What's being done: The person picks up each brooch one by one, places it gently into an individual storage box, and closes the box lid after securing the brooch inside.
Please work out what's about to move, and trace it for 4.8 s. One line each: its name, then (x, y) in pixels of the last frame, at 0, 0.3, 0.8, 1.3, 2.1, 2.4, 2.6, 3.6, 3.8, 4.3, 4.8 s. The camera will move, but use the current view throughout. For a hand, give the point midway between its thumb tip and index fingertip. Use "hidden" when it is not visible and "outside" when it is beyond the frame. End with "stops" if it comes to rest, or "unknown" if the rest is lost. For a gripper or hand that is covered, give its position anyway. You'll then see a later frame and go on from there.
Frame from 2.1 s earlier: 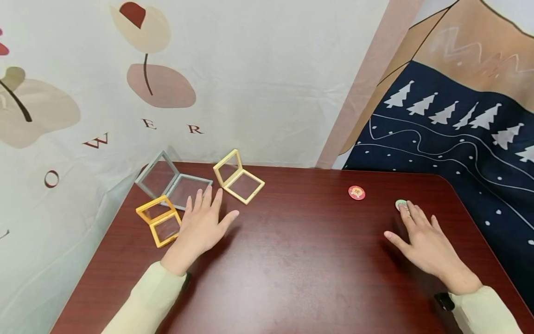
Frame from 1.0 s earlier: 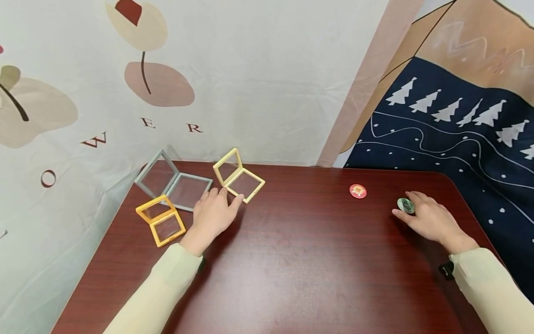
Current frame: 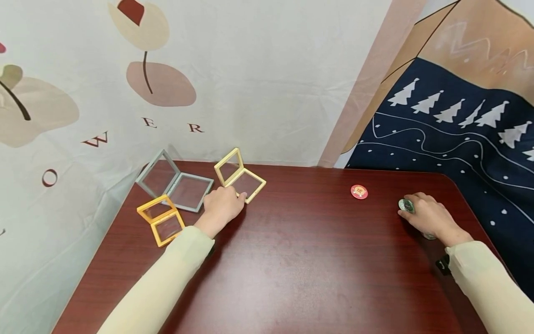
pale yellow hinged box: (239, 177) (240, 177) (239, 177) (241, 182) (247, 188) (251, 191) (254, 192) (272, 196) (275, 198) (282, 201) (290, 203)
round green brooch: (406, 205) (406, 205) (407, 205) (408, 201) (397, 198) (391, 199) (387, 199) (363, 200) (356, 200) (344, 203) (334, 206)
left hand: (232, 202) (232, 202) (232, 202) (232, 204) (235, 211) (238, 213) (240, 214) (252, 217) (255, 218) (261, 220) (268, 222)
right hand: (397, 205) (398, 205) (399, 205) (398, 200) (387, 198) (381, 199) (378, 199) (352, 200) (345, 201) (333, 203) (323, 206)

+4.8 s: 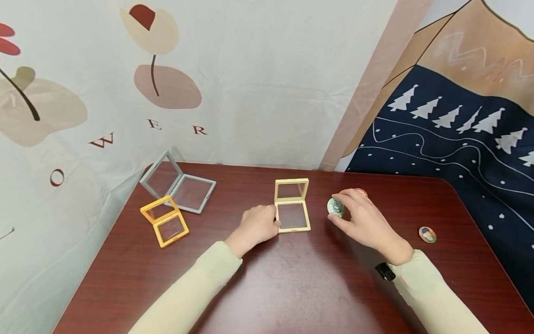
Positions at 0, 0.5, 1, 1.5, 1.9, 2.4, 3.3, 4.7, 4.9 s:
pale yellow hinged box: (292, 205) (302, 210) (309, 212) (313, 213) (314, 213) (313, 213) (314, 215) (315, 222) (315, 223)
round green brooch: (335, 208) (324, 212) (315, 218) (312, 222) stops
left hand: (270, 224) (278, 227) (284, 230) (289, 231) stops
right hand: (324, 207) (313, 212) (302, 219) (300, 224) (302, 226) (318, 200) (323, 194) (323, 232) (323, 234)

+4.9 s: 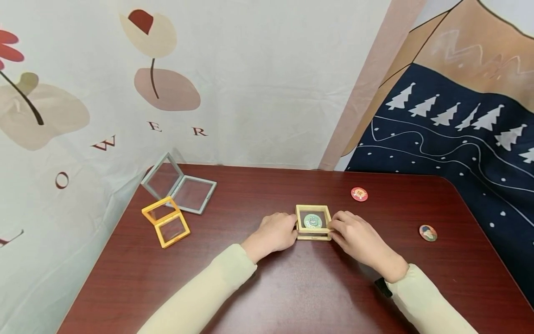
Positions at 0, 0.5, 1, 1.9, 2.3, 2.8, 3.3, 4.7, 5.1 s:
left hand: (289, 229) (289, 233) (292, 238) (290, 239) (290, 239) (275, 221) (233, 210) (169, 226) (153, 239)
right hand: (322, 233) (323, 236) (321, 239) (322, 239) (346, 225) (386, 223) (404, 223) (420, 231) (420, 231)

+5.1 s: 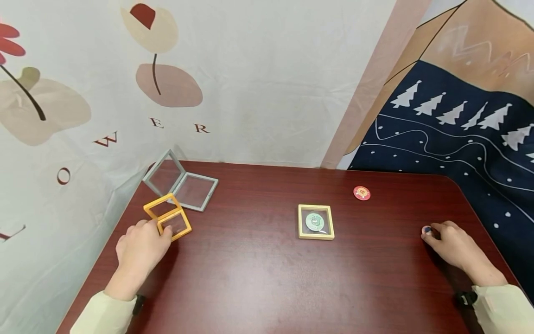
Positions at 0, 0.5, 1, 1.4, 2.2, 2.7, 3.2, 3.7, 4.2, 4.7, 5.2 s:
orange hinged box: (168, 219) (168, 220) (173, 222) (180, 225) (200, 227) (209, 227) (222, 231) (232, 236) (244, 239) (256, 241) (269, 245)
round blue and orange brooch: (429, 232) (429, 232) (430, 228) (428, 222) (416, 218) (401, 216) (387, 217) (373, 219) (361, 221) (348, 225) (339, 229)
left hand: (155, 236) (152, 241) (156, 243) (163, 244) (182, 246) (192, 247) (203, 251) (211, 254) (222, 257) (234, 258) (246, 261)
right hand: (423, 231) (424, 233) (425, 228) (423, 223) (409, 217) (393, 217) (378, 219) (364, 220) (352, 222) (340, 225) (331, 230)

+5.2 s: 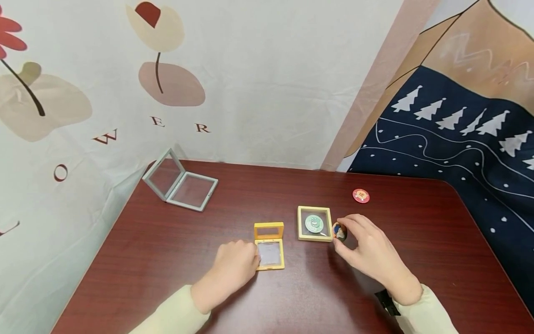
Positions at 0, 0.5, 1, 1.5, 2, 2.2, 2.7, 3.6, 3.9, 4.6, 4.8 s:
orange hinged box: (270, 246) (280, 251) (292, 256) (302, 257) (309, 256) (309, 256) (309, 256) (308, 257) (308, 259) (309, 263) (308, 263)
round blue and orange brooch: (340, 231) (334, 238) (328, 244) (322, 253) (314, 262) (311, 265) stops
left hand: (246, 262) (256, 266) (268, 271) (277, 272) (283, 270) (283, 271) (283, 270) (285, 272) (285, 272) (285, 269) (281, 268)
right hand: (331, 232) (325, 239) (318, 244) (312, 253) (303, 262) (301, 266) (298, 267) (319, 238) (318, 243) (314, 264) (316, 273)

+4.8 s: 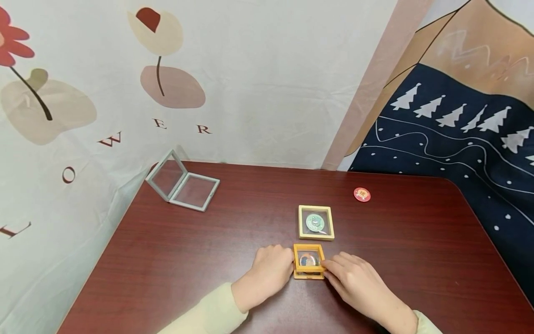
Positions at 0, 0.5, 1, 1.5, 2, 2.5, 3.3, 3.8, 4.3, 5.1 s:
left hand: (282, 266) (283, 270) (286, 277) (286, 278) (277, 266) (241, 225) (202, 194) (186, 206) (186, 211) (187, 213)
right hand: (315, 271) (314, 276) (317, 280) (317, 282) (323, 259) (346, 227) (352, 195) (351, 192) (353, 192) (354, 197)

